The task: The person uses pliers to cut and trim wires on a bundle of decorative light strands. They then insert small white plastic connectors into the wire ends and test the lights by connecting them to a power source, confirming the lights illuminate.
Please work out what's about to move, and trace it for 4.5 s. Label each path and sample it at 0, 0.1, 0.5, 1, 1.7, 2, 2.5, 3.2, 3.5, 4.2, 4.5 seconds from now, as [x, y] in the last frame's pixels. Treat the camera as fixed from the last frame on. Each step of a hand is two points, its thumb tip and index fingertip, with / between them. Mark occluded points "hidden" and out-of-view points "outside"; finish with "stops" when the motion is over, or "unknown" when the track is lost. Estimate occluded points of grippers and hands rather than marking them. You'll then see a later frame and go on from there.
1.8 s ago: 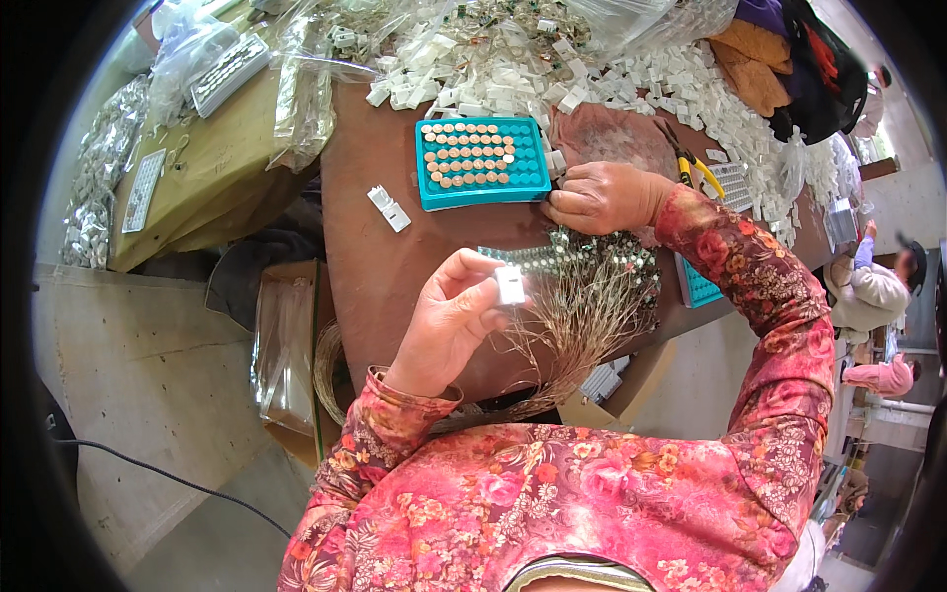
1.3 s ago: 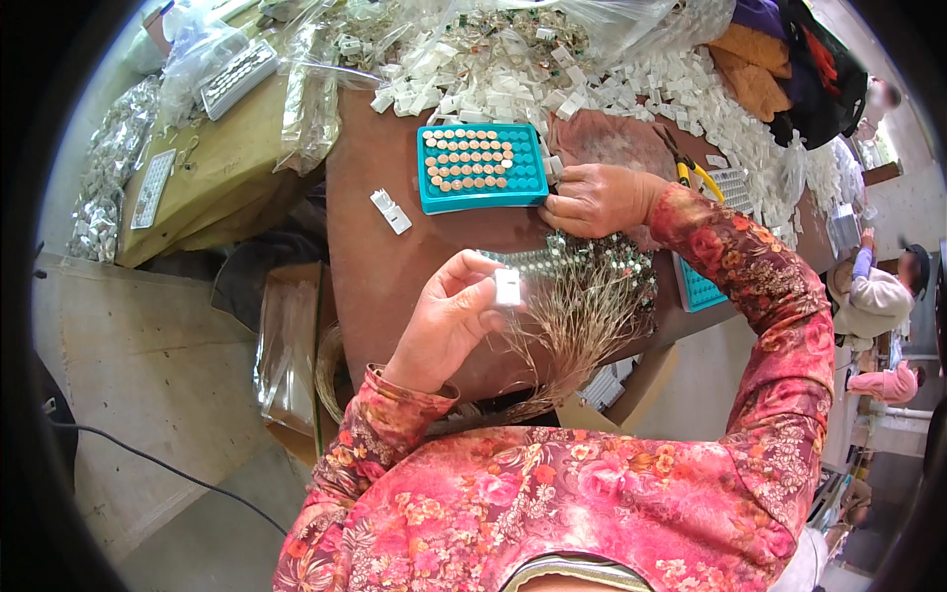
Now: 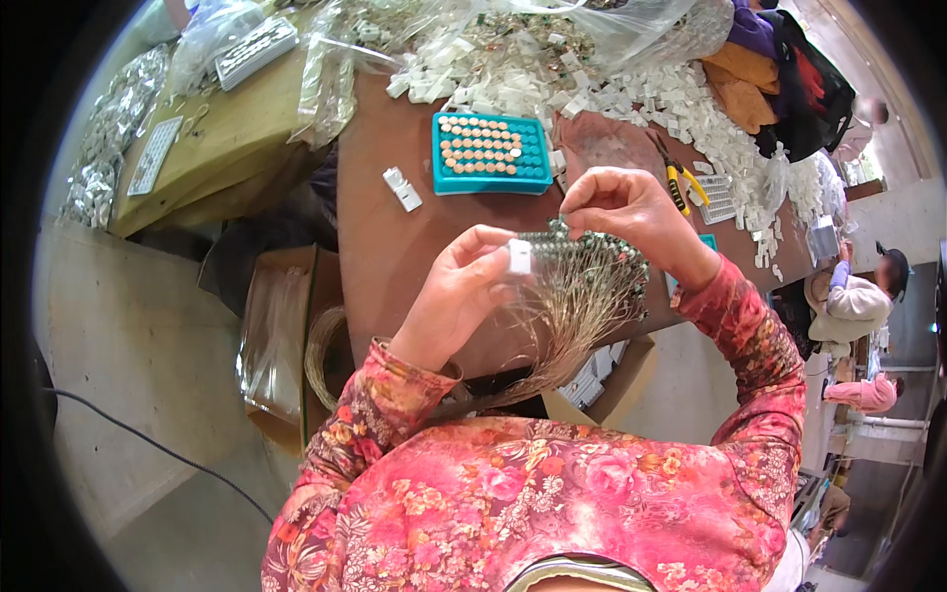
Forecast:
white plastic battery case: [519, 256] [520, 256] [527, 267] [530, 272] [526, 272] [525, 270] [436, 336] [432, 409] [442, 418] [484, 418] [476, 425]
small green circuit board with light wire: hidden hidden hidden hidden hidden hidden hidden hidden [518, 235] [541, 251] [567, 271]
left hand: [496, 247]/[510, 237] [497, 248]/[513, 235] [507, 254]/[523, 240] [517, 260]/[527, 249] [511, 259]/[527, 247] [505, 249]/[524, 237] [416, 341]/[404, 295] [432, 414]/[430, 388] [442, 422]/[445, 400] [470, 430]/[485, 405] [459, 439]/[473, 417]
right hand: [571, 214]/[568, 207] [564, 234]/[560, 224] [548, 259]/[529, 238] [550, 270]/[548, 247] [546, 271]/[548, 265] [541, 264]/[547, 255] [570, 272]/[574, 256] [470, 249]/[478, 237] [485, 236]/[475, 224] [558, 246]/[553, 226] [569, 283]/[553, 236]

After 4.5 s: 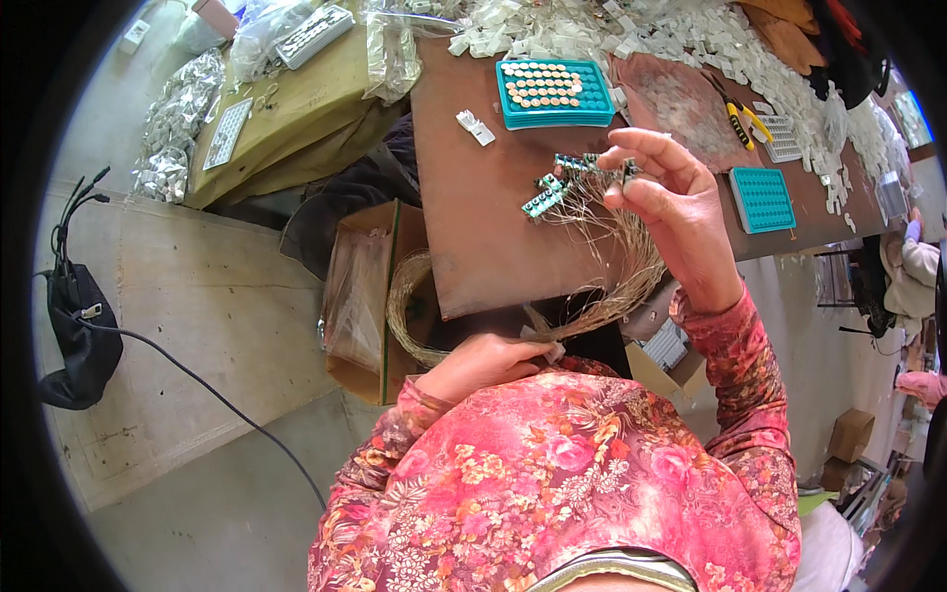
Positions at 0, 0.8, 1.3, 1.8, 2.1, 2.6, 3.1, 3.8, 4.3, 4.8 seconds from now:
white plastic battery case: [475, 127] [454, 115] [536, 176] [566, 177] [563, 173] [565, 174] [565, 170] [595, 218] [552, 174] [553, 176]
small green circuit board with light wire: [629, 169] [622, 170] [599, 180] [599, 187] [596, 183] [590, 188] [585, 187] [595, 218] [557, 191] [558, 197]
left hand: [536, 371]/[552, 349] [461, 120]/[451, 109] [545, 170]/[559, 170] [570, 198]/[566, 172] [569, 198]/[556, 175] [577, 204]/[556, 183] [581, 204]/[557, 184] [591, 224]/[583, 202] [562, 195]/[541, 188] [557, 202]/[542, 193]
right hand: [631, 178]/[612, 138] [636, 175]/[616, 160] [613, 185]/[587, 168] [613, 181]/[603, 183] [615, 181]/[604, 180] [609, 184]/[599, 188] [596, 189]/[594, 196] [599, 222]/[589, 212] [580, 211]/[571, 214] [579, 214]/[579, 216]

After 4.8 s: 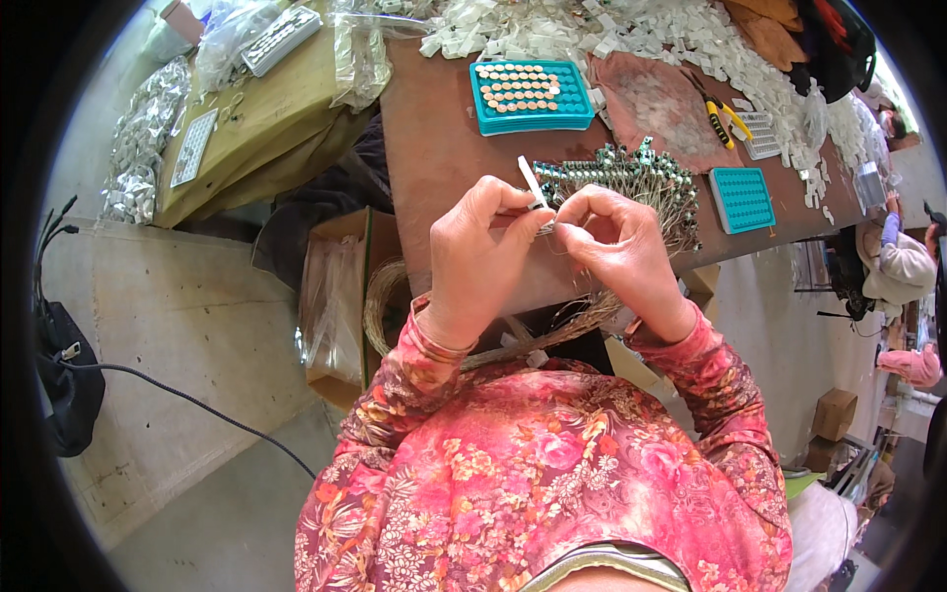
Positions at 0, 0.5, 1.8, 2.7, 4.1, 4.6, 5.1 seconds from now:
white plastic battery case: [533, 188] [524, 186] [523, 150] [518, 150] [534, 156] stops
small green circuit board with light wire: [539, 209] hidden [529, 168] [525, 170] hidden [544, 180] [547, 182]
button cell battery: hidden hidden hidden hidden [524, 161] [543, 170] hidden
button cell battery: hidden hidden hidden [551, 89] [551, 89] [563, 89] [536, 164]
left hand: [537, 214]/[521, 206] [510, 192]/[513, 194] [510, 164]/[509, 158] [502, 166]/[507, 157] [516, 163]/[521, 160] [520, 165]/[524, 161] [522, 170]/[525, 163]
right hand: [560, 227]/[560, 229] [547, 234]/[545, 236] [556, 80]/[553, 74] [556, 59]/[557, 55] [554, 179]/[535, 165] [568, 87]/[563, 80] [556, 160]/[559, 150]

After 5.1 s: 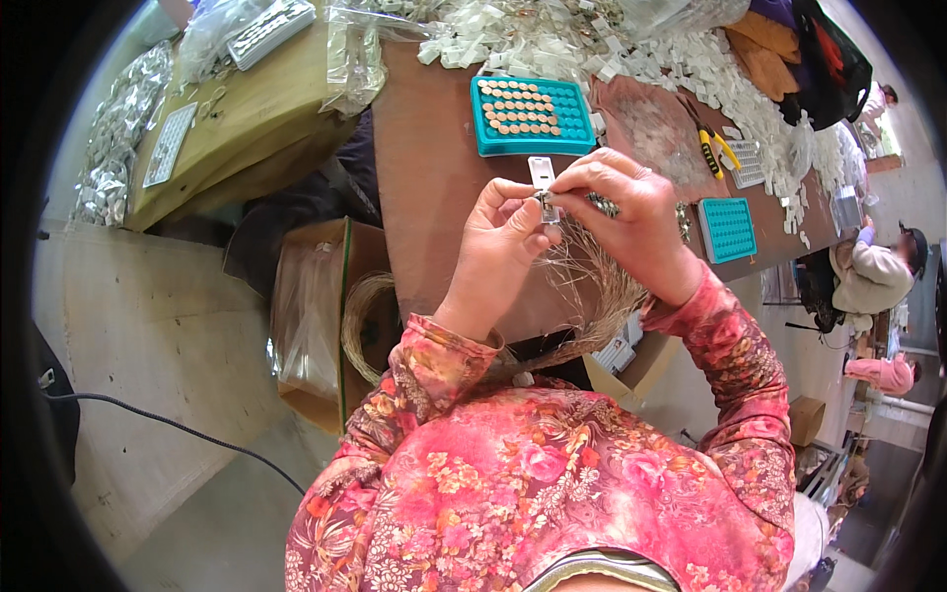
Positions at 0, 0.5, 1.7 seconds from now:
white plastic battery case: [545, 189] [543, 193] [548, 210]
left hand: [526, 200]/[527, 191] [525, 200]/[527, 196] [524, 199]/[549, 196]
right hand: [562, 192]/[567, 183] [561, 212]/[559, 196] [560, 232]/[552, 195]

